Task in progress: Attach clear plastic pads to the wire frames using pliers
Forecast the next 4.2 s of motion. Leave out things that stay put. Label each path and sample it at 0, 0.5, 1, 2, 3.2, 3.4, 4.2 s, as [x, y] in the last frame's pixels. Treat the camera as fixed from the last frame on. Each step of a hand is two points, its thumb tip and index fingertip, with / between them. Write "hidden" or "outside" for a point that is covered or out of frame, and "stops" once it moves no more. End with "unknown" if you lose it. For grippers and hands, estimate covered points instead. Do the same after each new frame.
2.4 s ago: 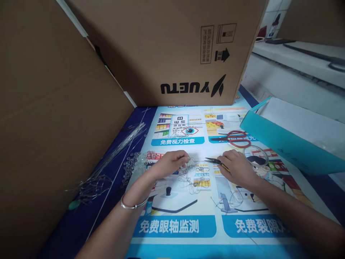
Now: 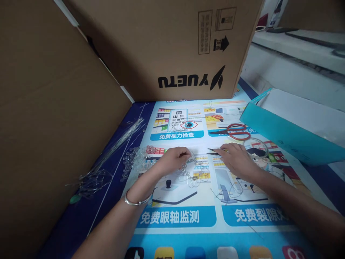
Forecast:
left hand: [190, 157]/[191, 159] [187, 156]/[190, 158] [178, 164]/[180, 162] [184, 172]/[186, 172] [191, 169]/[190, 164] [190, 167]/[190, 166] [186, 155]/[187, 156]
right hand: [224, 157]/[216, 151] [224, 159]/[218, 151] [214, 168]/[207, 160] [195, 163]/[192, 164] [230, 188]/[229, 186] [224, 208]/[217, 192] [242, 227]/[233, 197]

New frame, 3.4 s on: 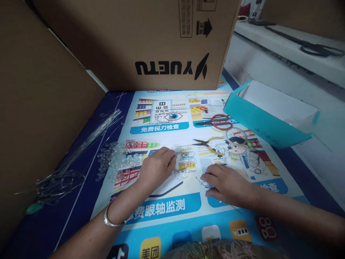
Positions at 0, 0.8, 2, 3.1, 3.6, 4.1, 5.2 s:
thin wire strand: hidden hidden [219, 171] [200, 154] [195, 154] [197, 156] [197, 156]
left hand: [174, 158]/[175, 157] [170, 147]/[172, 148] [172, 151]/[173, 151] [171, 151]/[172, 149] [170, 150]/[172, 150] [171, 151]/[172, 148] [171, 149]/[173, 145]
right hand: [208, 192]/[202, 179] [224, 206]/[216, 182] [227, 173]/[226, 176] [204, 153]/[203, 155] [197, 154]/[197, 155] stops

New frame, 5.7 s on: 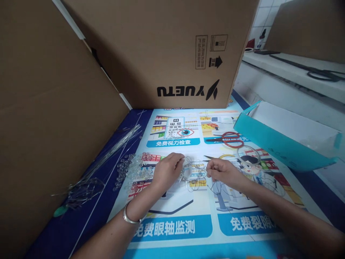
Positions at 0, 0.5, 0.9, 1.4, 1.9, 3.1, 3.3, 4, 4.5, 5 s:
thin wire strand: [208, 173] [208, 173] [209, 173] [209, 173] [208, 173] [196, 165] [194, 162] hidden hidden hidden
left hand: [182, 161]/[185, 158] [184, 164]/[186, 160] [183, 165]/[186, 160] [183, 162]/[187, 160] [184, 164]/[189, 160] [192, 163]/[195, 165] [192, 162]/[194, 165] [185, 163]/[187, 164] [185, 164]/[185, 166] [185, 166]/[185, 165]
right hand: [210, 173]/[209, 173] [211, 171]/[210, 172] [212, 171]/[210, 171] [211, 171]/[210, 171] [210, 170]/[210, 171] [199, 166]/[198, 167] [196, 163]/[196, 162] [192, 156]/[190, 158] [189, 160]/[187, 159] [190, 160]/[187, 161]

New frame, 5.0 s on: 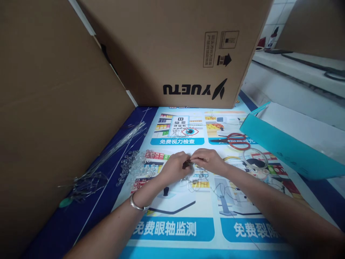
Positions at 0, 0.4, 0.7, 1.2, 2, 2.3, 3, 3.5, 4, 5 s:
right hand: [194, 161]/[190, 161] [195, 162]/[191, 163] [196, 163]/[192, 164] [194, 162]/[190, 164] [194, 164]/[190, 165] [193, 163]/[189, 163] [194, 166]/[192, 166] [195, 165]/[193, 166] [195, 165]/[192, 164] [196, 164]/[193, 168]

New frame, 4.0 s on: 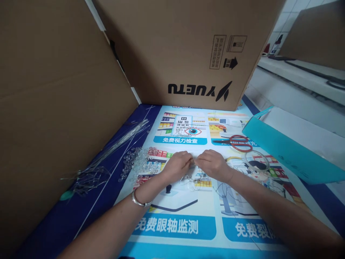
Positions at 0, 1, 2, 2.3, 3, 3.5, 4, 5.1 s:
yellow-handled needle-nose pliers: [232, 158] [232, 158] [232, 158] [232, 158] [232, 158] [223, 160] [210, 166] [204, 162]
right hand: [198, 164]/[196, 163] [200, 164]/[196, 167] [197, 161]/[195, 159] [197, 161]/[195, 159] [227, 173]/[222, 158] [229, 165]/[223, 159] [214, 171]/[216, 168] [209, 165]/[211, 163]

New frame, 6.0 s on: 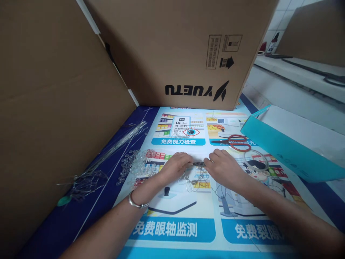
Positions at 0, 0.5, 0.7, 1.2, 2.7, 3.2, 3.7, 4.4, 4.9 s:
yellow-handled needle-nose pliers: [202, 164] [202, 163] [202, 164] [203, 164] [202, 165] [203, 165] [212, 160] [204, 166] [205, 165]
right hand: [208, 165]/[210, 166] [208, 162]/[209, 163] [208, 164]/[209, 164] [209, 164]/[209, 165] [209, 164]/[209, 166] [209, 164]/[210, 166] [214, 163]/[217, 161] [211, 164]/[211, 166] [212, 165]/[210, 166]

